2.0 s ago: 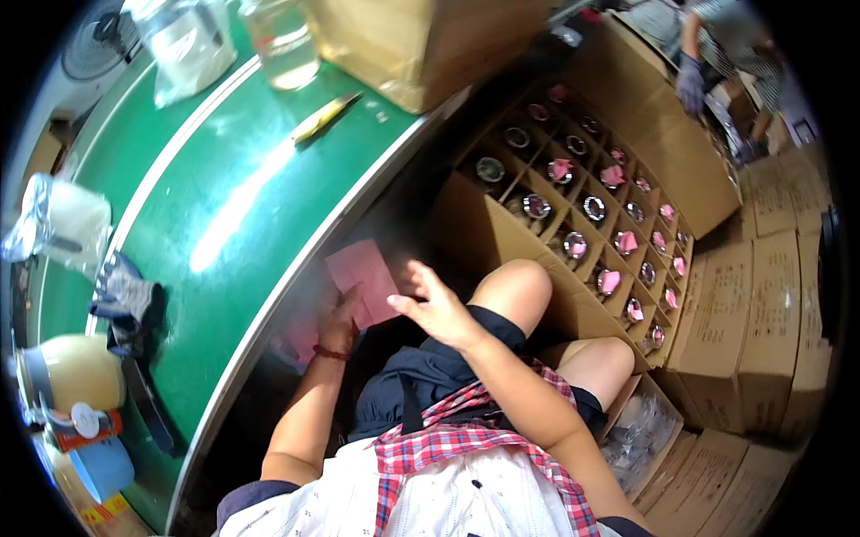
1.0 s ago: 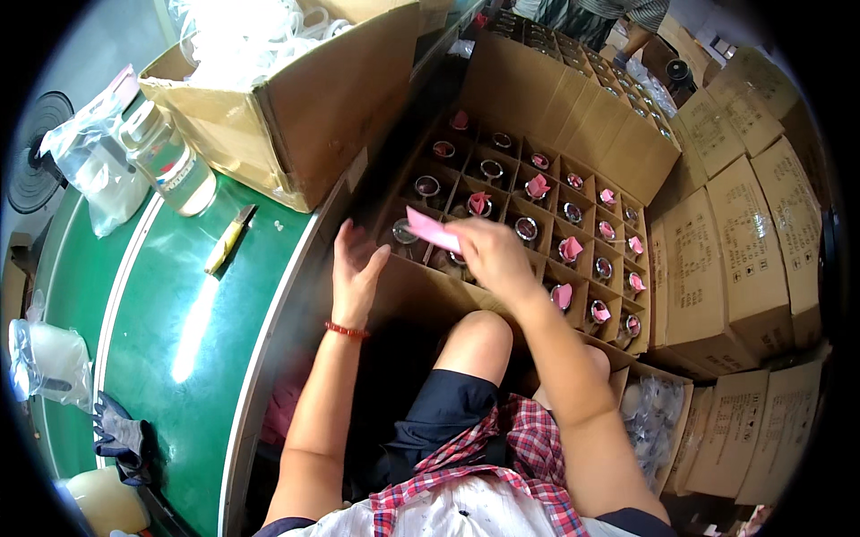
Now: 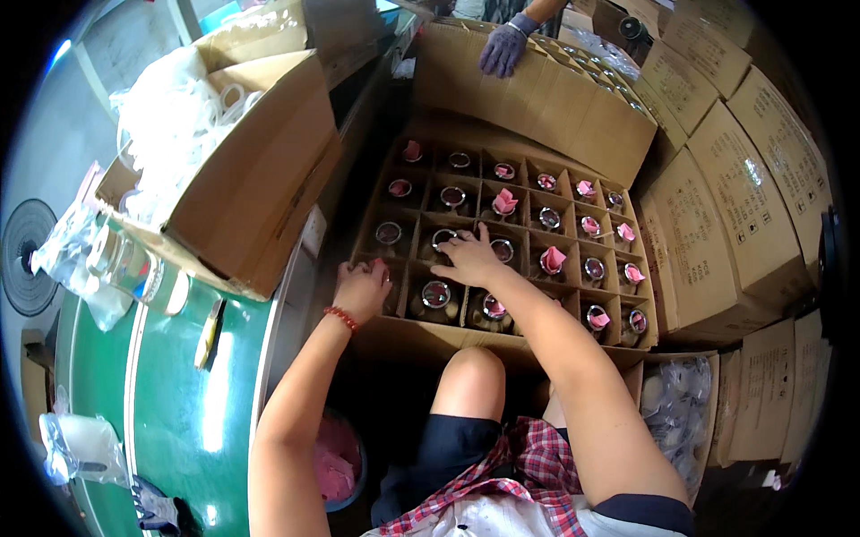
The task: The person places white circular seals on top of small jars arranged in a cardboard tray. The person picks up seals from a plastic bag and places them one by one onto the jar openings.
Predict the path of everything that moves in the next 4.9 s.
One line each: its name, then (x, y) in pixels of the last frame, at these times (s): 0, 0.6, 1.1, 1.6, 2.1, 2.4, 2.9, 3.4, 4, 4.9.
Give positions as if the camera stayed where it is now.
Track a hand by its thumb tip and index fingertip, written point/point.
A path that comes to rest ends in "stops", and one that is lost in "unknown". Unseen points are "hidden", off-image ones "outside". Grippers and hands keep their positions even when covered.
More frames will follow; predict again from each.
pink paper slip: (382, 273) (374, 282) (374, 285) (374, 288) (374, 288) (374, 288) (374, 288) hidden hidden hidden
left hand: (387, 286)/(381, 269) (371, 295)/(378, 286) (394, 310)/(383, 297) (380, 288)/(369, 268) (422, 202)/(403, 182) (413, 208)/(393, 188) (491, 322)/(500, 296) (501, 324)/(499, 305) (200, 189)/(189, 153) (263, 182)/(266, 142)
right hand: (437, 272)/(443, 247) (483, 227)/(498, 206) (486, 215)/(494, 187) (407, 178)/(415, 161) (547, 276)/(557, 264) (584, 234)/(595, 221) (565, 200)/(581, 188) (623, 282)/(629, 268) (636, 293)/(648, 276) (613, 313)/(617, 299)

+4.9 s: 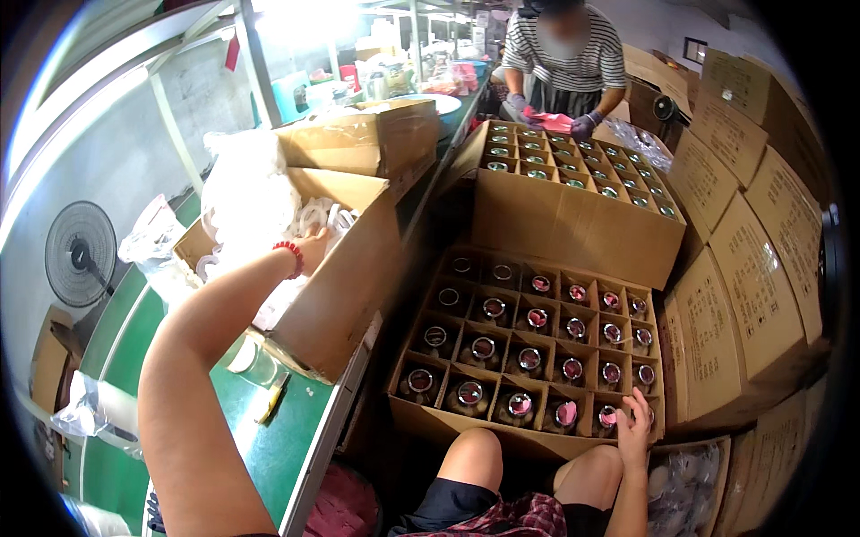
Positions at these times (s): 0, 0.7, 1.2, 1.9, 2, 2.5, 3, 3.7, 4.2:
bunch of white ring seals: hidden (267, 200) (379, 190) (545, 336) (550, 338) (548, 335) (548, 337) (556, 337) (556, 341)
white ring seal: hidden hidden hidden (639, 316) (648, 300) (634, 306) stops
left hand: (327, 273)/(332, 236) (279, 207)/(268, 191) (377, 182)/(378, 157) (553, 329)/(549, 322) (554, 329)/(552, 322) (544, 324)/(551, 321) (545, 328)/(550, 324) (554, 328)/(561, 325) (557, 329)/(563, 327)
right hand: (620, 412)/(625, 400) (628, 425)/(629, 417) (564, 388)/(567, 365) (637, 324)/(637, 322) (646, 309)/(648, 307) (640, 318)/(640, 315) (638, 318)/(634, 308) (641, 316)/(635, 306) (595, 352)/(594, 347)

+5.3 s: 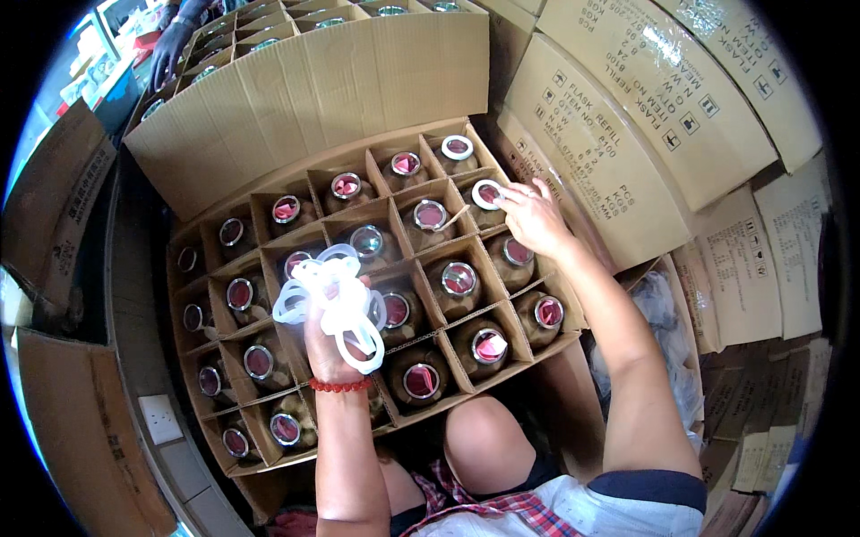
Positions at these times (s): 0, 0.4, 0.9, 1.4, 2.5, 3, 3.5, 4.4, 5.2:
bunch of white ring seals: (331, 298) (352, 301) (389, 296) (390, 287) (351, 291) (359, 289) (373, 283) (376, 295) (385, 299)
white ring seal: hidden hidden (419, 279) (499, 223) (509, 249) (519, 250) stops
white ring seal: hidden hidden hidden (464, 301) (464, 301) (464, 301) (476, 291) (554, 311) (552, 316)
left hand: (326, 285)/(337, 267) (348, 286)/(358, 265) (387, 284)/(385, 272) (407, 290)/(394, 266) (360, 287)/(342, 267) (373, 289)/(356, 268) (384, 287)/(366, 267) (388, 292)/(371, 269) (404, 300)/(388, 279)
right hand: (511, 213)/(502, 202) (492, 222)/(488, 212) (447, 288)/(430, 272) (520, 241)/(515, 228) (504, 275)/(502, 250) (489, 294)/(488, 290) (463, 298)/(474, 300) (570, 327)/(569, 318) (567, 335)/(564, 326)

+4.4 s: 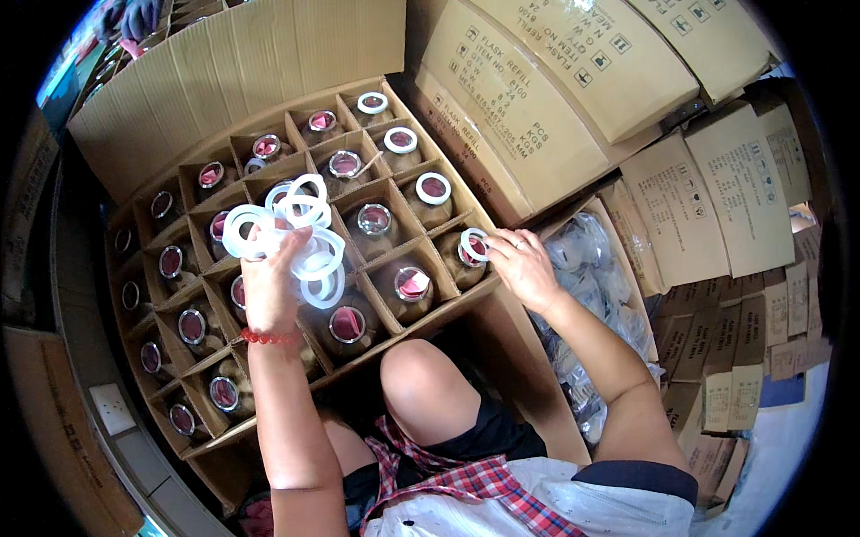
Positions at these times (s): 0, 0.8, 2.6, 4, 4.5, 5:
bunch of white ring seals: (293, 235) (300, 236) (290, 261) (305, 267) (274, 266) (268, 268)
white ring seal: hidden hidden (315, 240) (328, 253) (375, 193) (376, 219)
left hand: (303, 229)/(288, 212) (317, 233)/(302, 216) (314, 260)/(308, 243) (331, 276)/(318, 250) (299, 264)/(288, 244) (291, 263)/(281, 244)
right hand: (495, 262)/(493, 253) (493, 270)/(489, 261) (419, 287)/(402, 273) (360, 253)/(344, 226) (393, 211)/(389, 202) (396, 230)/(385, 217)

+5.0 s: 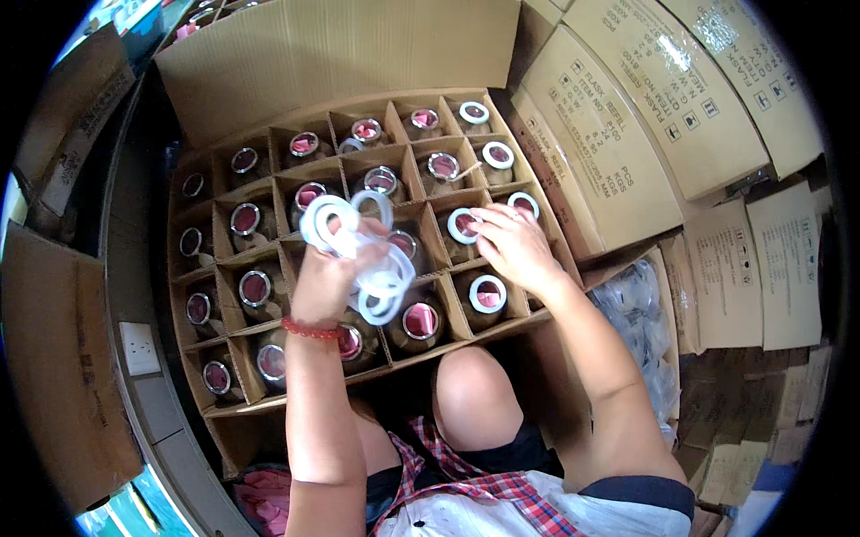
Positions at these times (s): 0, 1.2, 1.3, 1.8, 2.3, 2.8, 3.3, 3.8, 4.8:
white ring seal: (372, 211) (444, 166) (460, 159) (444, 167) stops
right hand: (482, 240)/(473, 225) (462, 186)/(464, 178) (471, 181)/(470, 172) (460, 185)/(453, 177) (457, 182)/(444, 163) (459, 165)/(458, 156) (460, 181)/(450, 171) (454, 181)/(447, 169) (435, 175)/(447, 170)

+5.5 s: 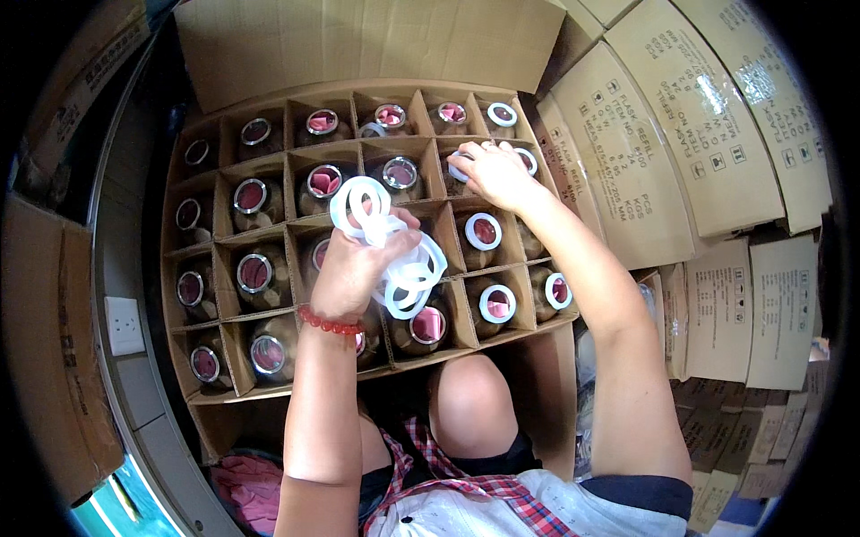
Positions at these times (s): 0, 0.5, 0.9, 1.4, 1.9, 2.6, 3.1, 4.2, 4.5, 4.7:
bunch of white ring seals: (388, 243) (398, 247) (389, 246) (399, 246) (402, 246) (404, 246) (406, 248) (398, 246) (398, 251) (373, 236)
white ring seal: hidden (377, 213) (416, 157) (449, 113) stops
white ring seal: (372, 130) (372, 130) (372, 130) (372, 130) (372, 130) (386, 122) (393, 117) (382, 114) stops
white ring seal: hidden hidden hidden (383, 216) (384, 213) (387, 213) (392, 213) (377, 211) (379, 144) (399, 165)
left hand: (416, 240)/(408, 221) (419, 250)/(416, 228) (408, 237)/(399, 221) (418, 241)/(409, 227) (421, 239)/(412, 224) (420, 240)/(410, 223) (424, 238)/(414, 223) (413, 236)/(403, 219) (404, 232)/(393, 215) (375, 209)/(360, 193)
right hand: (472, 182)/(455, 160) (414, 192)/(401, 154) (437, 158)/(426, 166) (463, 133)/(456, 122) (478, 125)/(468, 121) (389, 131)/(379, 134) (410, 130)/(403, 123) (383, 135)/(371, 129) (397, 139)/(390, 129) (405, 157)/(407, 151)

